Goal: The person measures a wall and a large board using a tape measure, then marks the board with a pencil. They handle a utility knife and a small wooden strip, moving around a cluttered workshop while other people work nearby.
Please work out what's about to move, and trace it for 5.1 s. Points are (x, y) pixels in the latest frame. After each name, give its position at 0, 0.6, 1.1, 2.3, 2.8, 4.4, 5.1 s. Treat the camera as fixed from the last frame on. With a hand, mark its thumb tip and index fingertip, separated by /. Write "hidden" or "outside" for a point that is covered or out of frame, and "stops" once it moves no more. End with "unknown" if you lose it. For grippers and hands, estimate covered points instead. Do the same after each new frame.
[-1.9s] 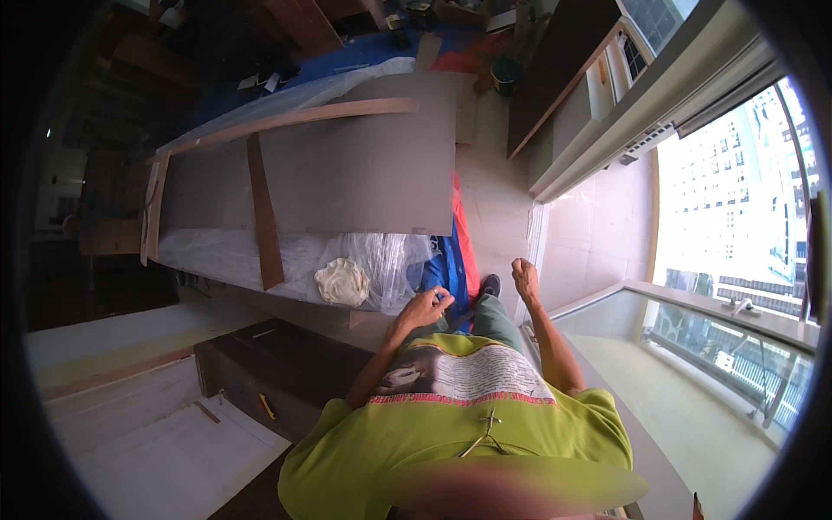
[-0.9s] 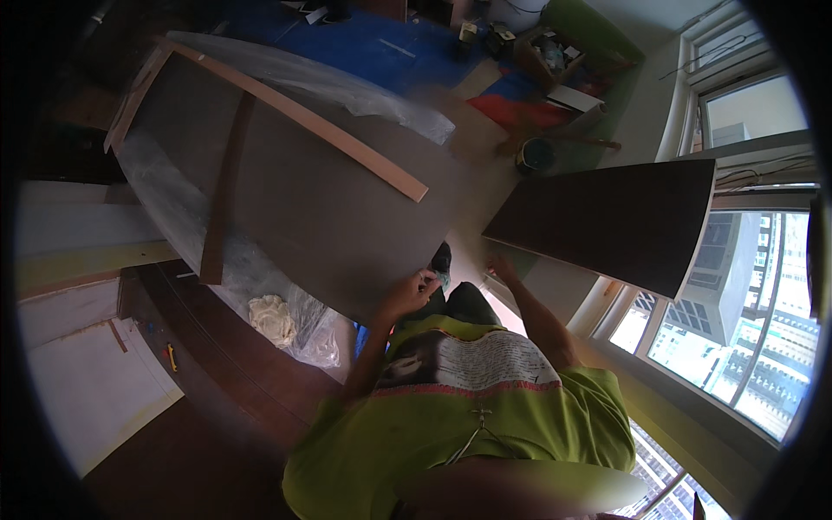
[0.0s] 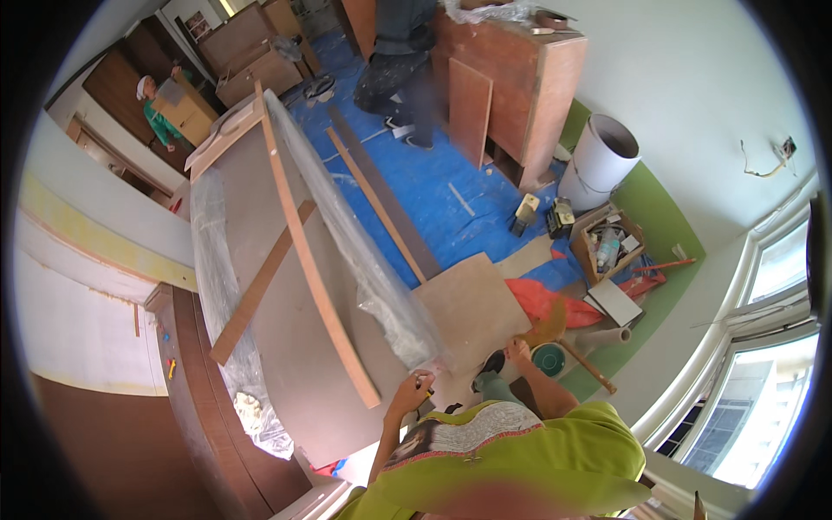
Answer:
yellow and black tape measure: (424, 386) (476, 331) (488, 249) (393, 168) (352, 136) (301, 64) (315, 35)
left hand: (431, 378)/(427, 376) (485, 319)/(479, 320) (496, 246)/(490, 248) (396, 159)/(393, 170) (350, 128)/(350, 136) (298, 60)/(302, 65) (317, 34)/(322, 36)
right hand: (508, 343)/(507, 346) (549, 340)/(545, 348) (551, 290)/(548, 295) (456, 156)/(461, 162) (385, 122)/(387, 126) (303, 59)/(304, 62) (325, 24)/(326, 24)

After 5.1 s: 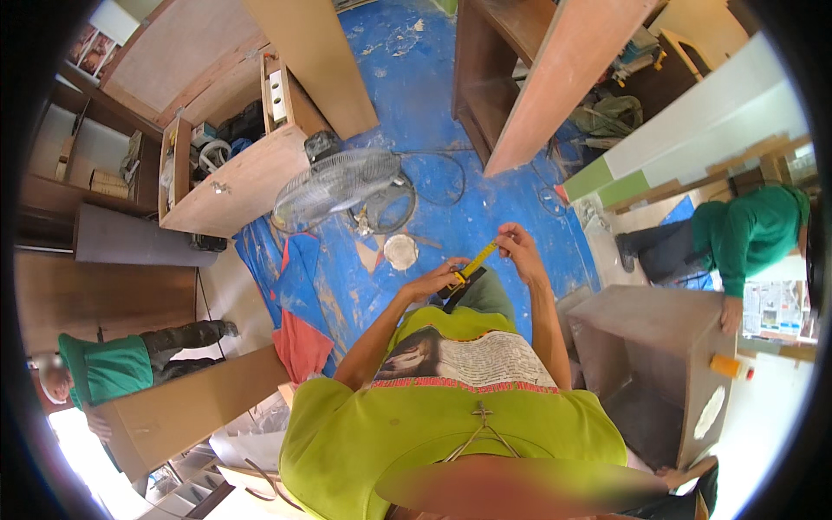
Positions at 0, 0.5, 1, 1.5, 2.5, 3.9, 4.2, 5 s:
yellow and black tape measure: (455, 279) (444, 126) (422, 52) (362, 23) outside outside outside outside
large grey laminate sheet: hidden hidden hidden hidden hidden (227, 30) (225, 14) outside
left hand: (460, 280)/(468, 262) (443, 123)/(440, 112) (420, 49)/(419, 46) (363, 19)/(358, 19) outside outside outside outside/(308, 0)
right hand: (498, 239)/(498, 231) (477, 100)/(476, 97) (441, 37)/(440, 37) outside outside (239, 22)/(238, 23) (240, 8)/(236, 11) outside

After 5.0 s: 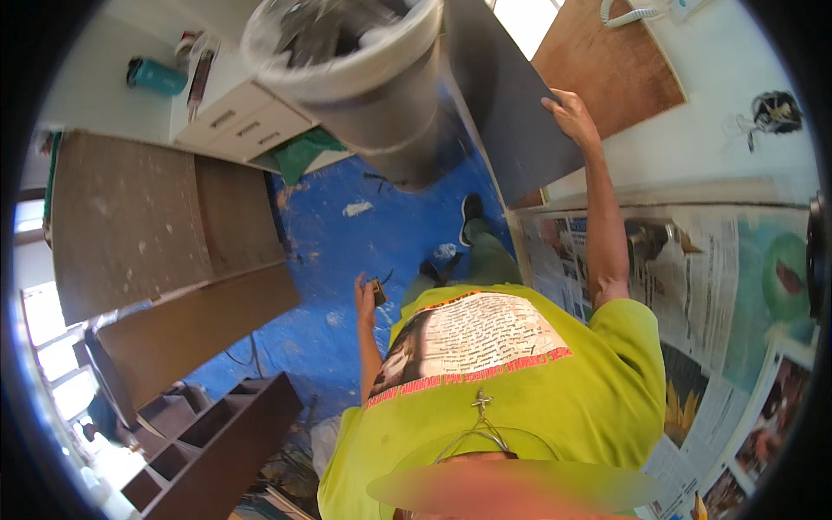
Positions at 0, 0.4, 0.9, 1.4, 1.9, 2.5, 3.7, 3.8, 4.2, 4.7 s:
yellow and black tape measure: (377, 292) (370, 351) (377, 407) (333, 428) (257, 413) (220, 406) (191, 421) (187, 419) (176, 413) (167, 419)
large grey laminate sheet: (510, 110) (498, 242) (453, 393) (334, 456) (250, 435) (179, 424) (136, 402) (132, 400) (130, 390) (117, 374)
left hand: (371, 283)/(364, 273) (368, 342)/(361, 332) (372, 402)/(372, 391) (333, 427)/(328, 417) (253, 413)/(243, 409) (212, 404)/(210, 401) (186, 417)/(188, 417) (182, 416)/(184, 416) (172, 411)/(173, 411) (163, 416)/(165, 416)
right hand: (544, 98)/(541, 91) (553, 243)/(553, 223) (510, 414)/(511, 398) (369, 482)/(367, 472) (257, 468)/(252, 462) (182, 417)/(180, 412) (131, 401)/(130, 397) (127, 398)/(126, 395) (118, 387)/(118, 383) (103, 368)/(102, 363)

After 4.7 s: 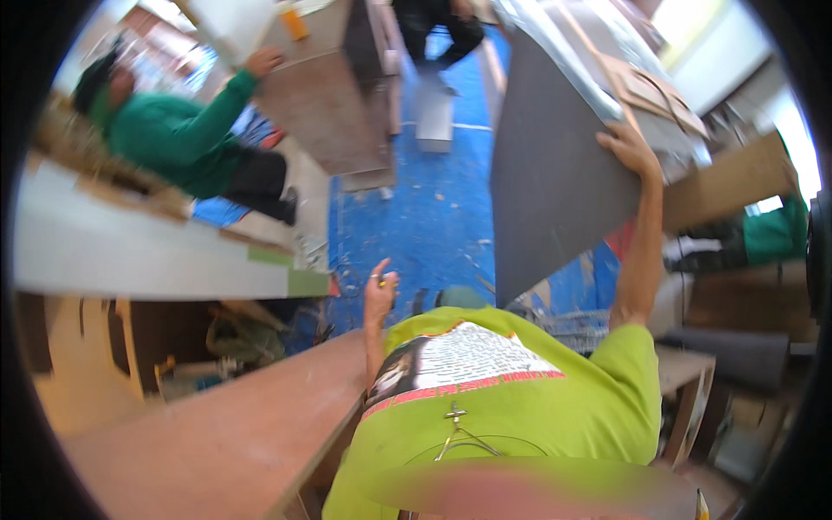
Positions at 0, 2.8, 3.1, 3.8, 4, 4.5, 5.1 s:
yellow and black tape measure: (385, 283) (560, 11) (549, 10) outside (540, 2) (543, 5) (536, 1)
large grey laminate sheet: (553, 169) (641, 2) (643, 17) outside outside outside outside
left hand: (394, 275)/(389, 262) (563, 6)/(564, 10) (555, 5)/(553, 10) outside outside/(543, 3) stops

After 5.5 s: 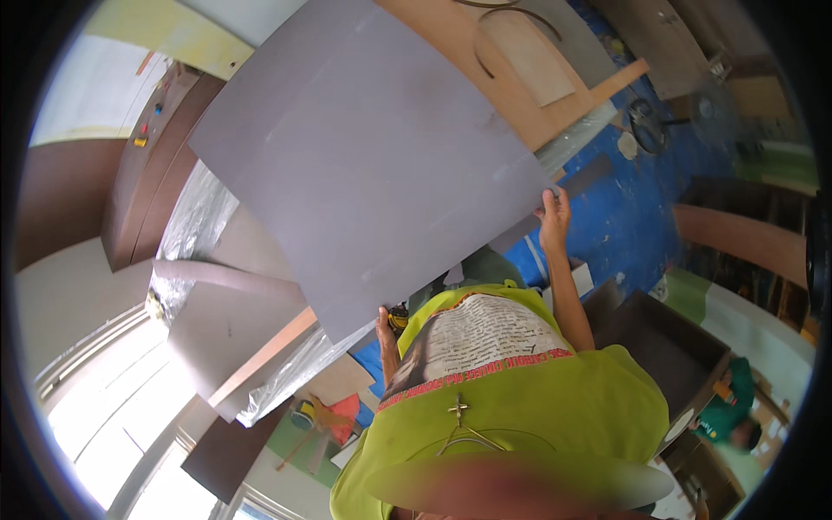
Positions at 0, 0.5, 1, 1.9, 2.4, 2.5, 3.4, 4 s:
yellow and black tape measure: (398, 318) (391, 316) (414, 288) (461, 229) (459, 240) (459, 238) (493, 277) (492, 277)
large grey laminate sheet: (370, 162) (384, 156) (407, 155) stops
left hand: (380, 309)/(397, 310) (389, 299)/(396, 306) (390, 280)/(388, 288) (459, 213)/(465, 216) (453, 226)/(463, 229) (454, 225)/(464, 227) (417, 160)/(423, 163) (422, 172)/(428, 176)
right hand: (546, 192)/(543, 187) (543, 185)/(541, 185) (513, 227)/(521, 228) (448, 249)/(465, 220) (449, 258)/(460, 222) (450, 259)/(460, 222) (483, 284)/(485, 267) (482, 284)/(485, 267)

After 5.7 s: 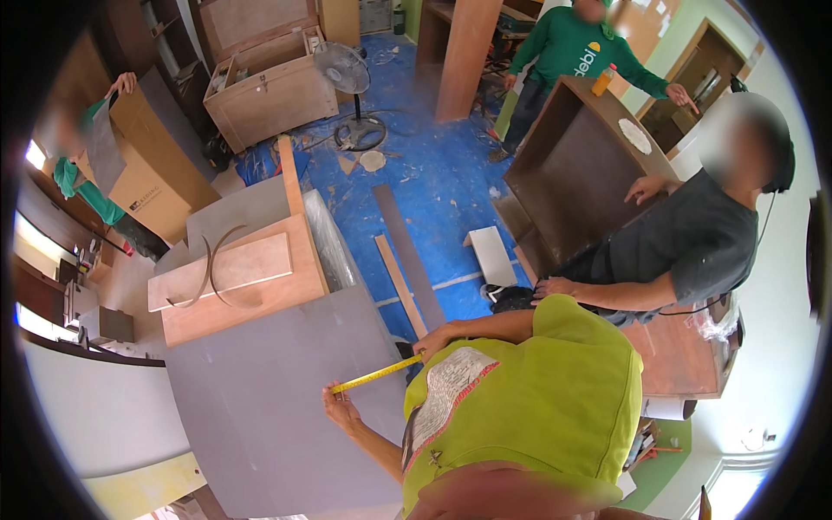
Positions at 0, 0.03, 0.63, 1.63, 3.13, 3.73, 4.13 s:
yellow and black tape measure: (425, 354) (425, 354) (427, 352) (427, 351) (389, 299) (419, 277) (415, 268)
left hand: (324, 390)/(327, 385) (324, 390)/(327, 385) (324, 386)/(328, 381) (324, 386)/(326, 381) (293, 338)/(299, 336) (249, 333)/(254, 331) (261, 332)/(265, 332)
right hand: (423, 366)/(419, 358) (423, 366)/(419, 358) (428, 364)/(420, 355) (427, 362)/(419, 355) (384, 302)/(389, 305) (410, 280)/(415, 282) (405, 273)/(411, 274)

